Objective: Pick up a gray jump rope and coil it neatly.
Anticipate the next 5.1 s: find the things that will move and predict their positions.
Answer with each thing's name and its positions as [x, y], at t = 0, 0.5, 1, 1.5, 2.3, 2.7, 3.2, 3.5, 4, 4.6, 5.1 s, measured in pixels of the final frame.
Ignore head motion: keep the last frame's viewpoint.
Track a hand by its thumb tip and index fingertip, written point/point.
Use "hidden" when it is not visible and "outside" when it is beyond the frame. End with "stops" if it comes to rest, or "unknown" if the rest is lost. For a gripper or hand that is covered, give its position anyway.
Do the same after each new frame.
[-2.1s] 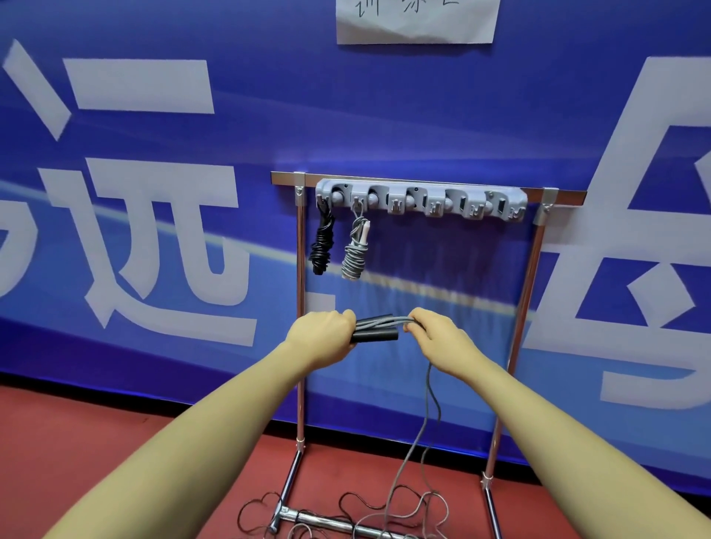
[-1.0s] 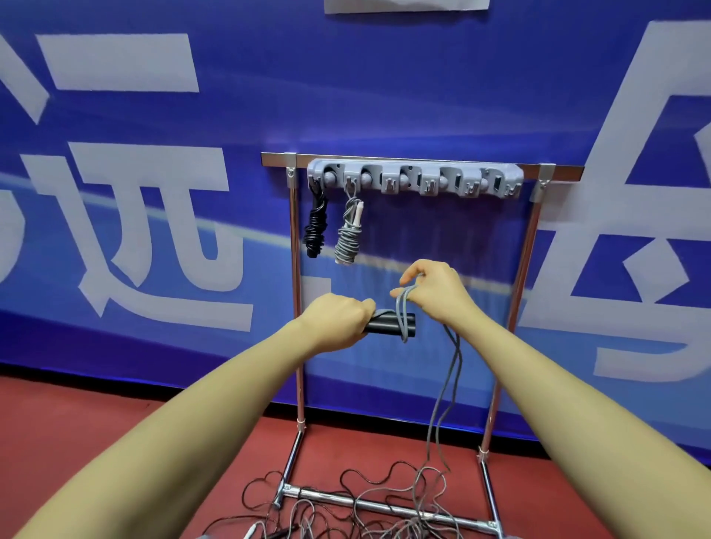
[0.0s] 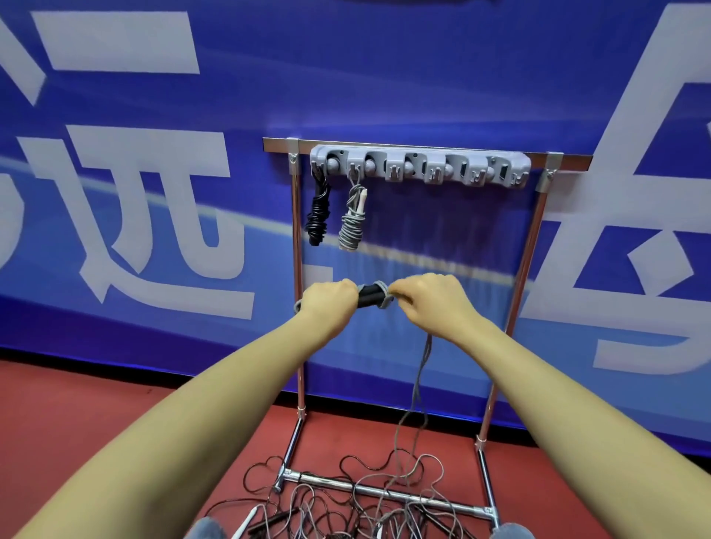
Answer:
gray jump rope with black handles: [373, 295] [390, 327] [397, 269] [376, 305] [398, 256] [372, 275] [389, 310] [400, 251] [374, 263] [388, 298] [379, 225]
left hand: [333, 299]/[337, 292] [349, 310]/[349, 311] [374, 277]/[366, 278] [341, 303]/[345, 301] [375, 265]/[367, 263] [333, 283]/[338, 278] [351, 288]/[354, 291] [380, 257]/[368, 254] [332, 274]/[340, 265] [362, 273]/[358, 280] [362, 244]/[354, 244]
right hand: [401, 291]/[392, 294] [393, 281]/[412, 290] [393, 298]/[398, 312] [400, 295]/[396, 293] [390, 281]/[394, 292] [399, 289]/[389, 293] [388, 262]/[413, 272] [405, 268]/[408, 277] [395, 284]/[399, 289] [388, 248]/[407, 263] [388, 267]/[405, 276]

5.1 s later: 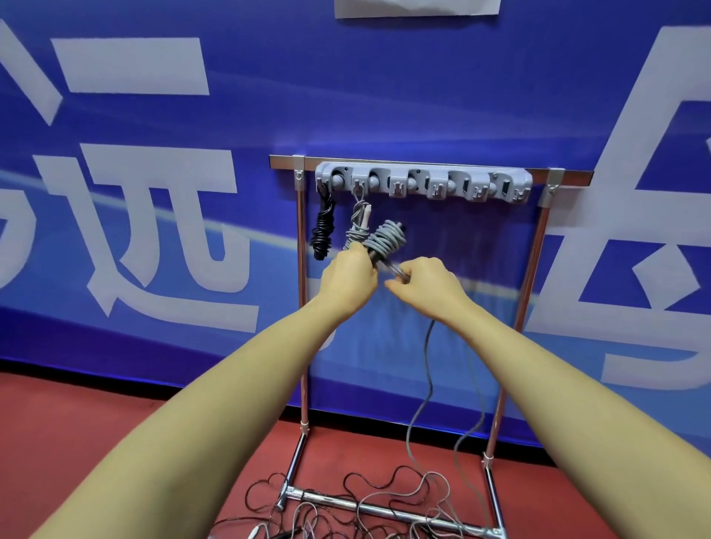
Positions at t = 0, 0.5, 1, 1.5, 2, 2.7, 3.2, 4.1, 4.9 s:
gray jump rope with black handles: [383, 241] [384, 300] [391, 309] [404, 274] [385, 270] [395, 312] [382, 235] [388, 313] [376, 238]
left hand: [367, 260]/[359, 260] [348, 285]/[350, 286] [364, 285]/[352, 288] [383, 269]/[374, 265] [341, 275]/[345, 266] [371, 282]/[364, 290] [373, 260]/[358, 248] [336, 288]/[347, 298] [364, 269]/[351, 256]
right hand: [392, 282]/[410, 292] [404, 281]/[399, 274] [392, 268]/[409, 295] [406, 282]/[411, 286] [393, 293]/[412, 294] [401, 273]/[413, 286] [397, 287]/[417, 295] [401, 278]/[396, 282] [391, 286]/[416, 295]

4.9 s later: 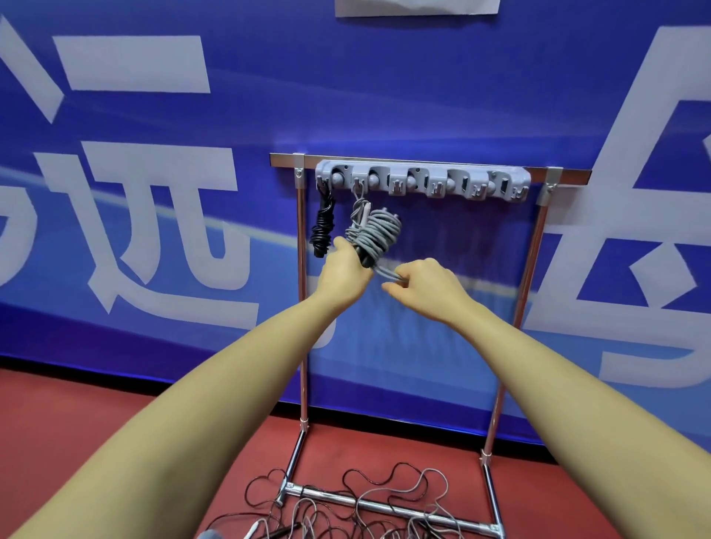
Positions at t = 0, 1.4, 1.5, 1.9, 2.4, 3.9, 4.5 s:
gray jump rope with black handles: [375, 236] [374, 219] [380, 221] [377, 255] [384, 312] [381, 269] [376, 280]
left hand: [364, 266]/[350, 254] [378, 258]/[378, 251] [381, 259]/[370, 243] [351, 283]/[344, 276] [349, 289]/[352, 295] [360, 291]/[361, 271] [388, 292]/[371, 271]
right hand: [390, 283]/[414, 291] [386, 259]/[389, 266] [392, 262]/[395, 267] [379, 289]/[388, 303] [374, 279]/[384, 287] [379, 277]/[388, 295] [398, 274]/[390, 261]

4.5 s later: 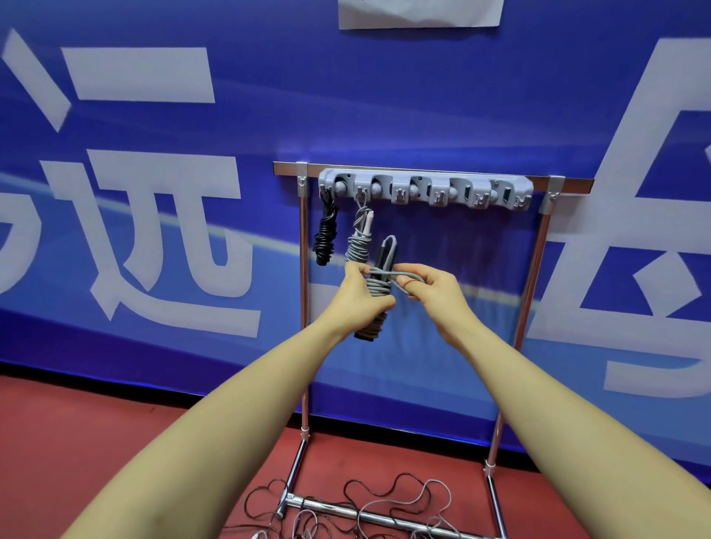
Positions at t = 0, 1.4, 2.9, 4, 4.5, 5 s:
gray jump rope with black handles: [379, 289] [379, 273] [382, 294] [383, 283] [382, 278] [386, 284]
left hand: [391, 301]/[374, 279] [365, 293]/[370, 277] [359, 300]/[365, 288] [375, 279]/[365, 291] [385, 274]/[362, 288] [392, 289]/[363, 276]
right hand: [402, 282]/[393, 269] [393, 269]/[394, 282] [400, 284]/[400, 283] [397, 290]/[389, 273] [401, 274]/[395, 270] [402, 264]/[400, 268]

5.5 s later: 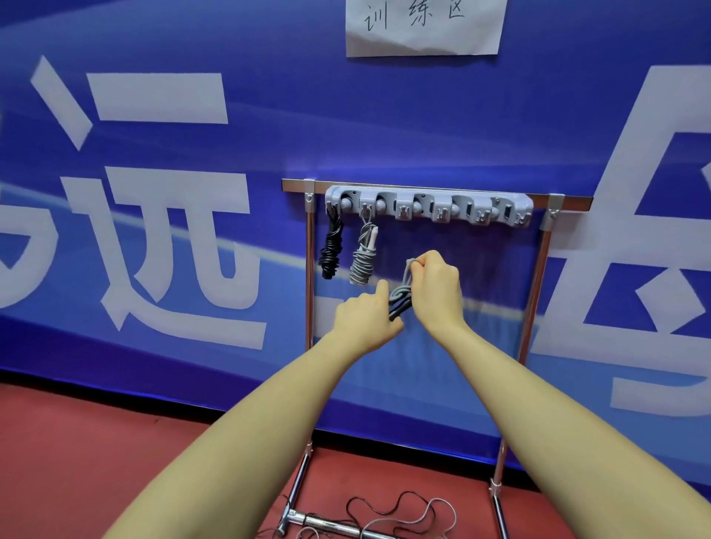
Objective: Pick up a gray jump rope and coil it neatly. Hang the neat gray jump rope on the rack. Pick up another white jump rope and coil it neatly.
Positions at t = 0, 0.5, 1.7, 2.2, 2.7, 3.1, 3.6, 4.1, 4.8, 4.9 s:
gray jump rope with black handles: [398, 300] [394, 303] [397, 256] stops
jump rope with white handles: [413, 521] [413, 521] [413, 521] [413, 521] [413, 521] [304, 535] [301, 474] [355, 381] [372, 329] [381, 327]
left hand: [392, 312]/[380, 298] [401, 256]/[393, 265] [388, 228]/[394, 227] [347, 324]/[353, 324] [312, 450]/[314, 454] outside/[306, 531] [313, 458]/[313, 461] [341, 319]/[343, 325] [386, 303]/[384, 312] [390, 296]/[386, 309]
right hand: [417, 259]/[417, 270] [403, 237]/[398, 239] [409, 227]/[405, 220] [383, 319]/[373, 315] [340, 452]/[333, 453] outside [323, 462]/[321, 466] [351, 343]/[349, 352] [386, 254]/[377, 266] [390, 250]/[383, 260]

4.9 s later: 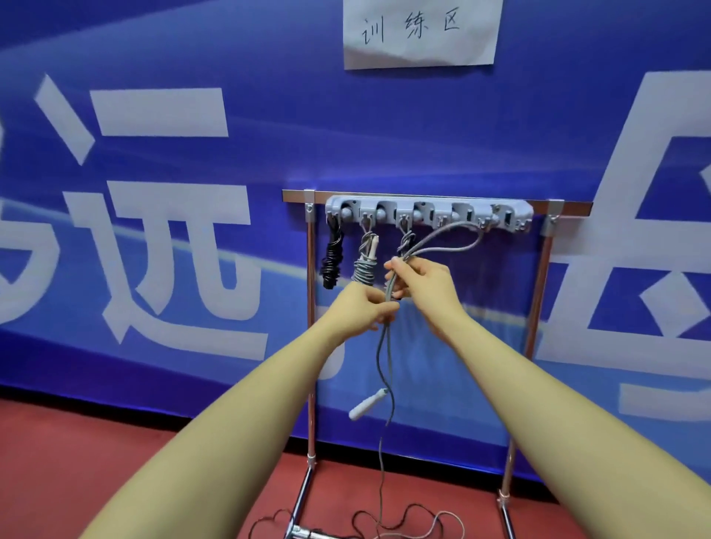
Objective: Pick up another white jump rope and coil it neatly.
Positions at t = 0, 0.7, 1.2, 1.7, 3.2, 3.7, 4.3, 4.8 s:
jump rope with white handles: [384, 339] [384, 341] [388, 352] [407, 307] [387, 357] [390, 349] [391, 367] [386, 361]
left hand: [393, 307]/[389, 319] [374, 248]/[371, 272] [361, 266]/[367, 287] [409, 311]/[407, 302] [390, 284]/[386, 294] [387, 312]/[391, 308] [392, 269]/[394, 285] [398, 312]/[391, 326]
right hand: [392, 261]/[385, 270] [389, 300]/[386, 314] [414, 266]/[402, 272] [418, 230]/[412, 229] [393, 302]/[390, 309] [409, 267]/[403, 276] [394, 328]/[389, 328] [427, 244]/[422, 251]

